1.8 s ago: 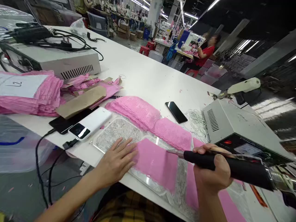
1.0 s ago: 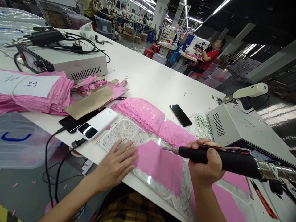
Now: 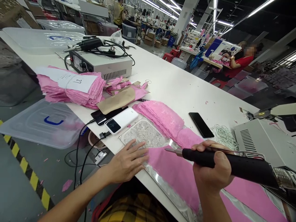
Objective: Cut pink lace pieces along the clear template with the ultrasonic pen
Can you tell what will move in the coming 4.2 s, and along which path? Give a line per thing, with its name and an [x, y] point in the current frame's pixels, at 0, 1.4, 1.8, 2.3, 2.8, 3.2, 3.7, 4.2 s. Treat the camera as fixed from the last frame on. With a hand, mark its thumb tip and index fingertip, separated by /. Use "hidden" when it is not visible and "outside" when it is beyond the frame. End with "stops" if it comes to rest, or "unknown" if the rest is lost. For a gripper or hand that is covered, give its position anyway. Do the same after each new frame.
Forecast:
black ultrasonic pen: [234, 165] [214, 161] [208, 166] [200, 164] [204, 163] [215, 165] outside outside
left hand: [142, 164]/[150, 158] [139, 171]/[147, 163] [138, 174]/[146, 166] [139, 175]/[146, 165] [139, 175]/[146, 166] [138, 174]/[147, 165] [203, 214]/[214, 215] outside/[228, 213]
right hand: [214, 153]/[212, 149] [198, 151]/[198, 149] [197, 155]/[194, 152] [189, 156]/[186, 154] [192, 154]/[191, 150] [202, 154]/[199, 148] outside outside

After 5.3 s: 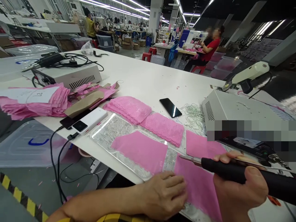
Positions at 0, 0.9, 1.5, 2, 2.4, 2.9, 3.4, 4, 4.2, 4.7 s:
black ultrasonic pen: [252, 177] [258, 184] [261, 190] [287, 200] outside [290, 199] [285, 195] outside outside outside
left hand: [184, 205]/[184, 196] [178, 203]/[181, 193] [177, 203]/[181, 193] [179, 198]/[184, 189] [183, 180]/[184, 167] [182, 182]/[183, 167] [182, 178]/[184, 166] [181, 179]/[186, 167] [181, 178]/[185, 167] [179, 176]/[185, 167]
right hand: [247, 171]/[239, 165] [238, 171]/[232, 167] [248, 181]/[235, 172] [271, 187]/[256, 177] [285, 190]/[278, 184] [269, 183]/[264, 177] [269, 179]/[262, 174] outside/[295, 194] outside/[292, 193] outside

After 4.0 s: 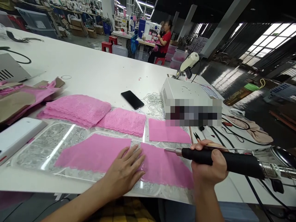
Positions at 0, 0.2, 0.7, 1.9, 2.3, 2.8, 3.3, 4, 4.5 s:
black ultrasonic pen: [223, 161] [222, 160] [244, 170] [258, 182] [256, 180] [276, 198] [287, 207] outside outside
right hand: [213, 152]/[209, 149] [210, 151]/[207, 149] [233, 160]/[227, 155] [242, 171]/[239, 168] [241, 167]/[237, 165] [264, 187]/[258, 184] [271, 193]/[263, 186] [277, 200]/[270, 196] outside/[283, 207]

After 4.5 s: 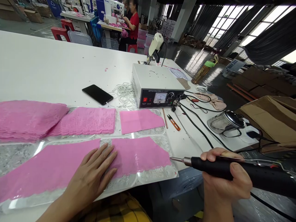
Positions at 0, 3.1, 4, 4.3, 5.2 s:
lined pink lace panel: [51, 168] [77, 160] [32, 124] stops
lined pink lace panel: [138, 155] [68, 167] [19, 127] hidden hidden
sheer pink lace piece: hidden [57, 136] [57, 136] [77, 128] [42, 177]
left hand: [114, 168]/[119, 151] outside [10, 134]/[21, 133] [67, 133]/[65, 136] outside
right hand: [233, 165]/[225, 160] [72, 167]/[88, 164] [86, 131]/[89, 131] [95, 133]/[96, 135] [70, 172]/[71, 178]

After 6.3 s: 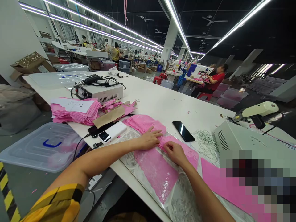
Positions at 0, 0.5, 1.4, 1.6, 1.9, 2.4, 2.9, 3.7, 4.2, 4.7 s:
sheer pink lace piece: [181, 150] [181, 150] [181, 150] [181, 150] [177, 154] [183, 150] [235, 206] outside outside outside
plain pink fabric piece: [227, 188] [227, 188] [227, 188] [227, 188] [227, 188] [227, 188] [227, 188] [227, 188] [227, 188] [277, 200]
left hand: [159, 144]/[157, 145] [161, 141]/[160, 144] [165, 144]/[165, 144] [163, 142]/[163, 142] [167, 143]/[170, 141] [187, 159]/[176, 151] [196, 191]/[196, 189] [200, 199]/[200, 200] [209, 179]/[205, 179] [214, 180]/[212, 173]
right hand: [165, 146]/[165, 150] [166, 146]/[168, 150] [168, 143]/[171, 148] [168, 144]/[170, 147] [168, 143]/[169, 141] [186, 140]/[185, 140] outside outside outside [231, 194]/[229, 188]

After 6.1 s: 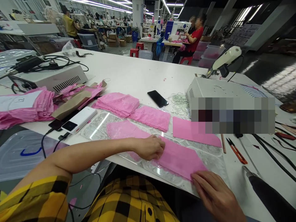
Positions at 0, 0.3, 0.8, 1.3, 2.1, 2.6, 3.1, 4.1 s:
plain pink fabric piece: [180, 159] [179, 160] [182, 160] [185, 167] [179, 153] [169, 150] [167, 149] [133, 142]
plain pink fabric piece: [181, 160] [182, 161] [181, 164] [142, 159] stops
left hand: [156, 156]/[154, 160] [157, 157]/[155, 159] [158, 158]/[155, 159] [158, 158]/[155, 159] [159, 151]/[159, 154] [159, 147]/[160, 149] [158, 146]/[160, 147] [124, 132]/[119, 131]
right hand: [197, 181]/[190, 176] [197, 180]/[191, 175] [176, 173]/[175, 170] [160, 163]/[161, 167] [195, 157]/[194, 156] [174, 157]/[175, 151] [182, 144]/[179, 142] [147, 153]/[146, 155]

